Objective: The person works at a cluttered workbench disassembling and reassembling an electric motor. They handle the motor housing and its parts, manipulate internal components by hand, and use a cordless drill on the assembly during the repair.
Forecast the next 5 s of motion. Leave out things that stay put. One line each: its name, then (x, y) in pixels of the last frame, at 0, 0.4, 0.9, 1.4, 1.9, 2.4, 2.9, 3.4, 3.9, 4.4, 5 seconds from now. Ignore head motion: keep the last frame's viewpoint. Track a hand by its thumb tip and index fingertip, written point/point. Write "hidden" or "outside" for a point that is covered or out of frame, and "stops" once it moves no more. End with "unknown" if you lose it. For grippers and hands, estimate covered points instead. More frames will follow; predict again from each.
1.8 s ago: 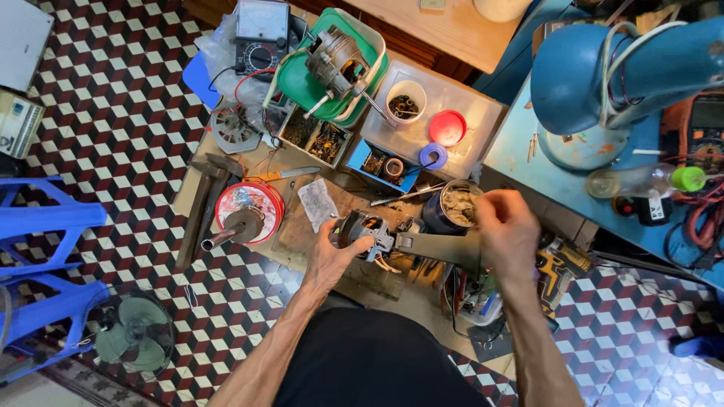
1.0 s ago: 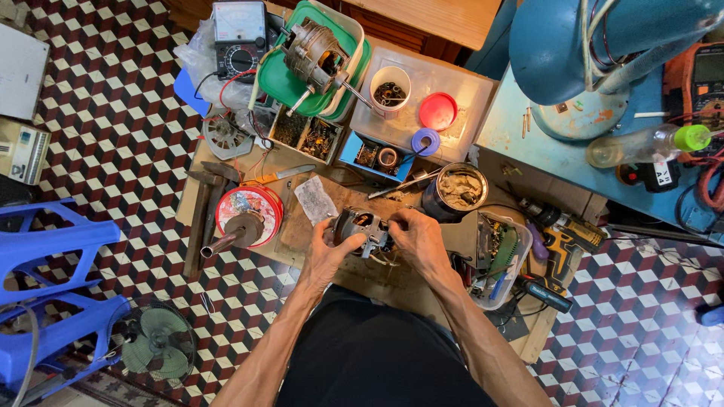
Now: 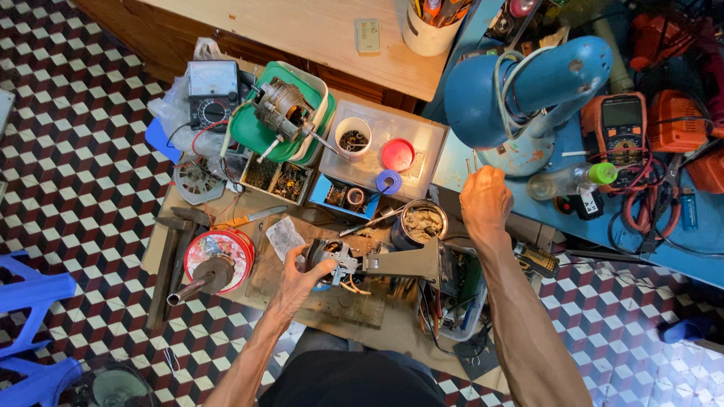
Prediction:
electric fan motor with dark stand: (335, 262) (336, 263) (341, 271) (344, 275) (341, 274) (344, 272) (335, 276) (329, 280) (327, 283) stops
long thin screw: (475, 162) (474, 183) (350, 307) hidden hidden hidden hidden hidden hidden hidden hidden
left hand: (330, 267)/(309, 248) (329, 261)/(309, 251) (328, 266)/(328, 269) (334, 267)/(331, 271) (335, 268)/(333, 271) (337, 268)/(333, 272) (326, 274)/(311, 265) (318, 278)/(305, 267) (315, 280)/(304, 272) stops
right hand: (472, 175)/(477, 178) (471, 193)/(478, 198) (347, 307)/(358, 293) (328, 293)/(335, 287) (319, 299)/(325, 286) (467, 214)/(480, 207) (469, 184)/(476, 174) (355, 300)/(360, 296) (345, 308)/(351, 303) (340, 310)/(341, 306) (337, 308)/(338, 306)

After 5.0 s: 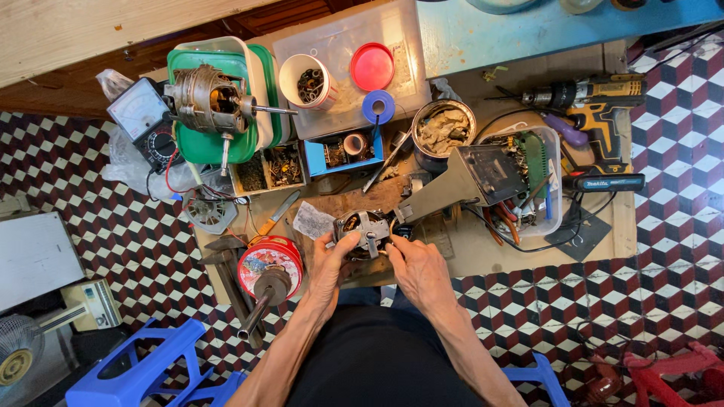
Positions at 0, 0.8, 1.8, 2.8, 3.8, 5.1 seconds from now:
electric fan motor with dark stand: (366, 234) (374, 227) (360, 213) (390, 263) (396, 273) (357, 211)
open round tin can: (442, 131) (442, 131) (442, 131) (443, 126) (366, 196) hidden
left hand: (355, 239)/(340, 233) (359, 236)/(348, 227) (346, 214)/(335, 209) (405, 268)/(358, 260) (416, 277)/(363, 271) (335, 226)/(334, 212)
right hand: (389, 250)/(391, 246) (397, 236)/(397, 232) (549, 182)/(553, 157) (461, 102)/(451, 83) (363, 185)/(352, 170) (416, 181)/(408, 172)

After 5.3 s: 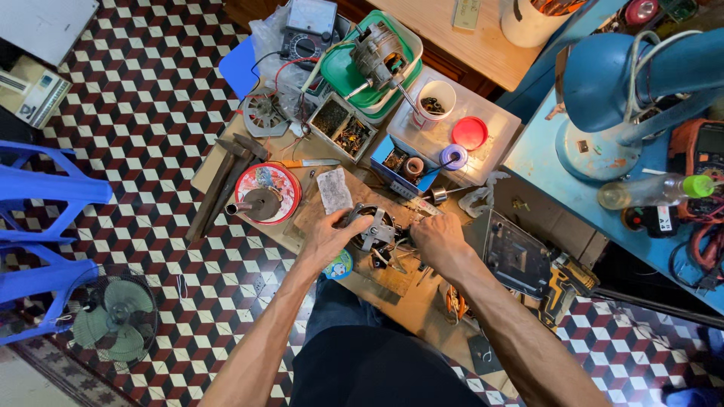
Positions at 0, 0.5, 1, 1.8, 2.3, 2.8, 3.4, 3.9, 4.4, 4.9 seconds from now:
electric fan motor with dark stand: (374, 228) (373, 241) (365, 245) (364, 242) (362, 243) (357, 241) (361, 243) (364, 244) (364, 244) (346, 245)
crumpled white rag: (480, 198) (480, 198) (480, 198) (480, 198) (480, 198) (471, 210) (559, 249) (570, 321) (583, 310) (573, 328)
left hand: (367, 222)/(355, 213) (361, 233)/(350, 221) (350, 236)/(344, 232) (347, 232)/(337, 216) (349, 233)/(340, 218) (344, 234)/(332, 220) (348, 234)/(338, 220) (352, 235)/(342, 219) (350, 234)/(340, 217) (340, 221)/(331, 210)
right hand: (425, 242)/(426, 238) (458, 322)/(459, 294) (555, 356)/(524, 336) (543, 299)/(550, 297) (552, 288)/(581, 291) (473, 217)/(471, 205) (562, 259)/(560, 267) (587, 309)/(570, 330) (593, 318)/(593, 314) (563, 336)/(567, 333)

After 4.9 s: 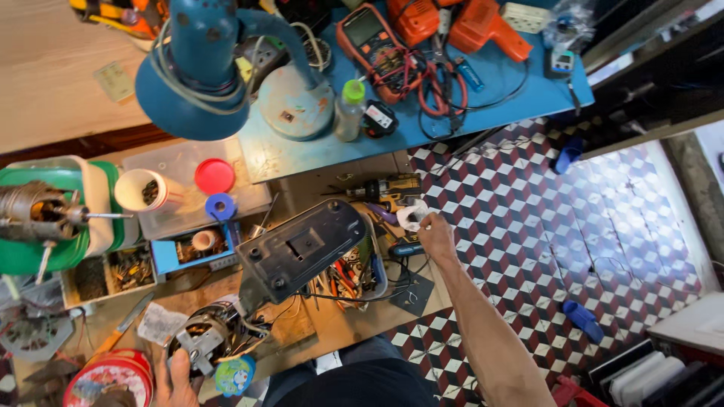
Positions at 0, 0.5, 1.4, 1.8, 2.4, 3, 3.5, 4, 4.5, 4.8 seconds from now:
electric fan motor with dark stand: (208, 339) (203, 347) (206, 341) (209, 334) (209, 332) (208, 326) (208, 315) (193, 311) (186, 312) (186, 311)
yellow and black cordless drill: (393, 192) (393, 192) (393, 192) (393, 192) (392, 191) (444, 199) (490, 254) (278, 256) (221, 265) (219, 267)
crumpled white rag: (412, 215) (420, 216) (373, 216) (358, 230) (334, 250) stops
left hand: (172, 335)/(166, 328) (167, 335)/(161, 333) (171, 354)/(163, 353) (173, 348)/(167, 344) (174, 346)/(170, 339) (175, 338)/(168, 326) (189, 323)/(177, 308) (174, 321)/(166, 306) stops
right hand: (419, 222)/(421, 216) (431, 223)/(429, 218) (372, 241)/(368, 234) (350, 263)/(347, 259) (390, 213)/(396, 207) (427, 224)/(435, 215) (474, 224)/(477, 217) (266, 305)/(267, 282) (219, 317)/(214, 295) (217, 321)/(215, 298)

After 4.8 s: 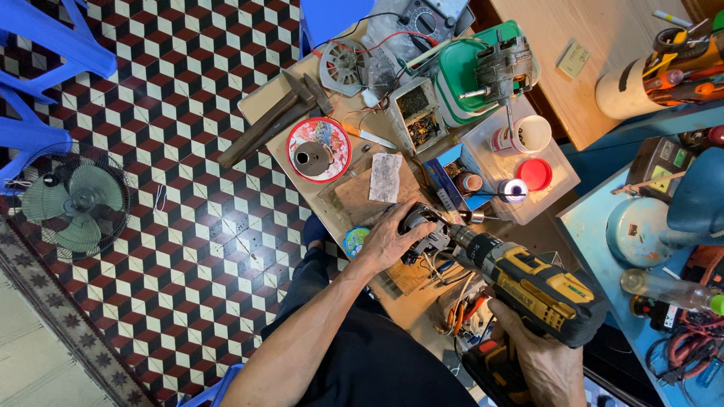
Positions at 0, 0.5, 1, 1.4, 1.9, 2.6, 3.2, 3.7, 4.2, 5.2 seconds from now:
yellow and black cordless drill: (536, 289) (527, 282) (541, 266) (519, 251) (523, 245) (520, 244) (520, 249) (519, 253) (518, 241) (500, 351)
right hand: (494, 304)/(501, 289) (489, 300)/(494, 286) (500, 286)/(504, 276) (501, 282)/(508, 264) (505, 276)/(512, 256) (495, 274)/(507, 258) (500, 286)/(505, 267) (502, 289)/(514, 272) (511, 271)/(519, 253) (471, 374)/(477, 359)

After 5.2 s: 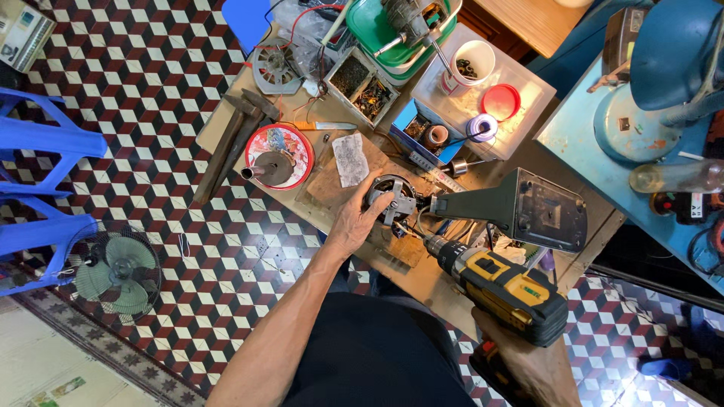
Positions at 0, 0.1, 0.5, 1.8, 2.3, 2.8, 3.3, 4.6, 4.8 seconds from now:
electric fan motor with dark stand: (391, 201) (391, 201) (392, 202) (398, 214) (397, 216) (398, 215) (397, 214) (398, 207) (397, 208)
yellow and black cordless drill: (505, 289) (502, 288) (495, 291) (486, 295) (463, 296) (466, 288) (457, 293) (496, 259) (496, 259)
left hand: (389, 197)/(380, 171) (389, 197)/(380, 171) (390, 198)/(382, 172) (398, 214)/(386, 190) stops
right hand: (479, 321)/(484, 304) (478, 318)/(482, 309) (468, 316)/(479, 297) (457, 324)/(465, 297) (440, 328)/(456, 307) (448, 321)/(464, 306) (445, 325)/(462, 281) (459, 280)/(474, 268) (461, 280)/(476, 264)

